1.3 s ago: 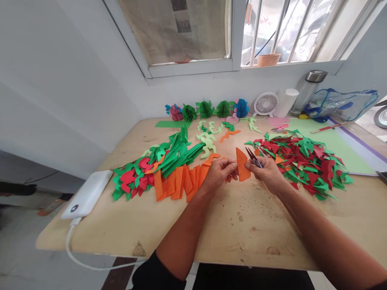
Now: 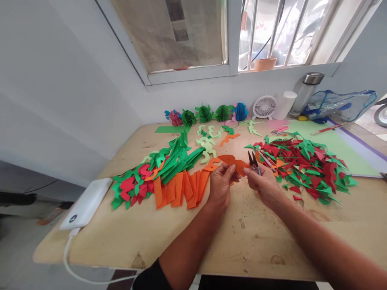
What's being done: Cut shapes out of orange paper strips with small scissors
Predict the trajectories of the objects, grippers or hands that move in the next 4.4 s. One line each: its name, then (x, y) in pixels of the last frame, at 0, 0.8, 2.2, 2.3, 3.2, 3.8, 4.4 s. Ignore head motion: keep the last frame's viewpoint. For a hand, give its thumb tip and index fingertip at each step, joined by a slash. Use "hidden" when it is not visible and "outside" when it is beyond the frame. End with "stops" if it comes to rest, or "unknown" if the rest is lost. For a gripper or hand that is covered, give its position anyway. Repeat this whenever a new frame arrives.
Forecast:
small dark scissors: (254, 164) (253, 161) (239, 174) (239, 175) (240, 175) (241, 174) (243, 175)
folded orange paper piece with curved edge: (233, 164) (226, 161) (223, 161) (222, 162) (224, 162) (225, 161) (226, 160)
right hand: (243, 169)/(247, 173) (250, 163)/(247, 171) (236, 174)/(238, 185) (236, 174)/(239, 184) (237, 173)/(241, 186) (238, 171)/(241, 184) (239, 171)/(241, 183)

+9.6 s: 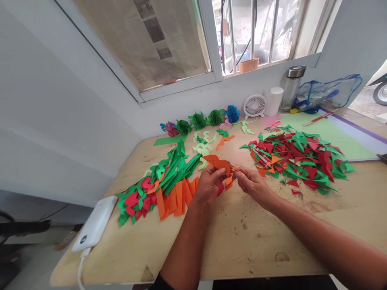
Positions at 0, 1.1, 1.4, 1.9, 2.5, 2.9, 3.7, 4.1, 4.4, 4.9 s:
small dark scissors: (236, 170) (236, 169) (235, 170) (236, 170) (239, 165) (247, 164) (248, 160) stops
folded orange paper piece with curved edge: (219, 164) (219, 164) (220, 164) (220, 164) (220, 164) (228, 166) (230, 167) stops
left hand: (227, 169)/(229, 167) (227, 168)/(229, 166) (227, 169)/(228, 166) (228, 170)/(229, 168) (228, 170)/(229, 166) (237, 175)/(239, 173) (233, 168)/(230, 175) stops
right hand: (234, 171)/(235, 182) (234, 173)/(234, 180) (233, 173)/(233, 180) (234, 173)/(233, 180) (236, 168)/(237, 177) (237, 169)/(240, 171) (238, 168)/(244, 171) (240, 167)/(245, 173) stops

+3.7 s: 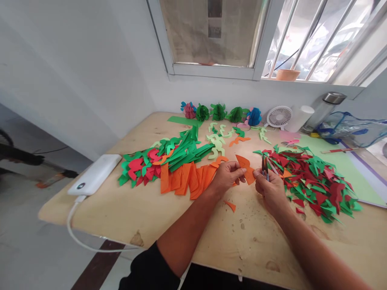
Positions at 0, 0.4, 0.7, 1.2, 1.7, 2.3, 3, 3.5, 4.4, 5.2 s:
small dark scissors: (265, 168) (265, 168) (266, 168) (266, 168) (265, 167) (263, 175) (250, 179) (255, 178) (256, 174) (254, 172)
folded orange paper piece with curved edge: (246, 168) (246, 169) (247, 168) (248, 168) (247, 169) (237, 158) (236, 157) (243, 158) stops
left hand: (249, 170)/(242, 175) (250, 169)/(244, 176) (248, 168)/(245, 175) (249, 168)/(244, 175) (249, 169)/(244, 176) (239, 160)/(237, 167) (237, 159)/(236, 166) (245, 160)/(244, 166) stops
right hand: (254, 172)/(256, 176) (255, 171)/(256, 178) (256, 171)/(257, 177) (256, 171)/(259, 178) (255, 171)/(259, 178) (262, 168)/(255, 173) (249, 173)/(244, 183) (256, 171)/(250, 181) stops

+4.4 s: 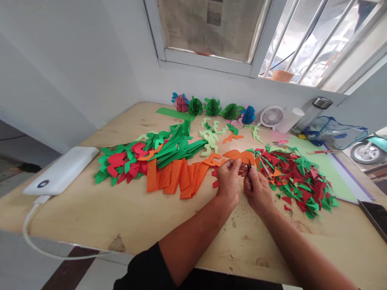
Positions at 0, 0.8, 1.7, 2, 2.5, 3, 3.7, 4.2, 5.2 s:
small dark scissors: (249, 172) (248, 171) (248, 171) (247, 171) (248, 170) (249, 170) (248, 169) (262, 167) (255, 169)
folded orange paper piece with curved edge: (241, 157) (240, 156) (240, 157) (239, 156) (240, 156) (241, 157) (236, 154) (244, 160) (244, 169)
left hand: (243, 158)/(241, 166) (242, 158)/(240, 165) (241, 157)/(240, 166) (241, 158)/(239, 166) (242, 159)/(239, 167) (243, 159)/(240, 167) (237, 156)/(235, 163) (248, 162)/(243, 169) (245, 169)/(242, 171)
right hand: (251, 170)/(245, 179) (250, 170)/(245, 180) (249, 170)/(244, 178) (249, 169)/(244, 179) (249, 169)/(244, 178) (250, 169)/(245, 179) (248, 171)/(243, 180) (252, 168)/(255, 174) (245, 174)/(242, 173)

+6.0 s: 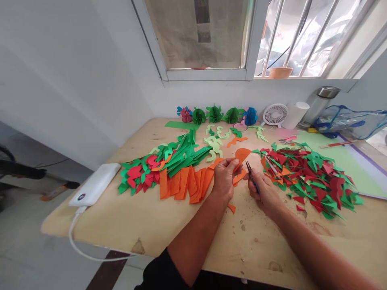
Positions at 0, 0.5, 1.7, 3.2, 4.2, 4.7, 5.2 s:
small dark scissors: (252, 177) (251, 175) (251, 174) (251, 171) stops
left hand: (241, 159)/(237, 162) (244, 161)/(242, 165) (244, 161)/(243, 165) (246, 163)/(244, 166) (242, 161)/(240, 163) stops

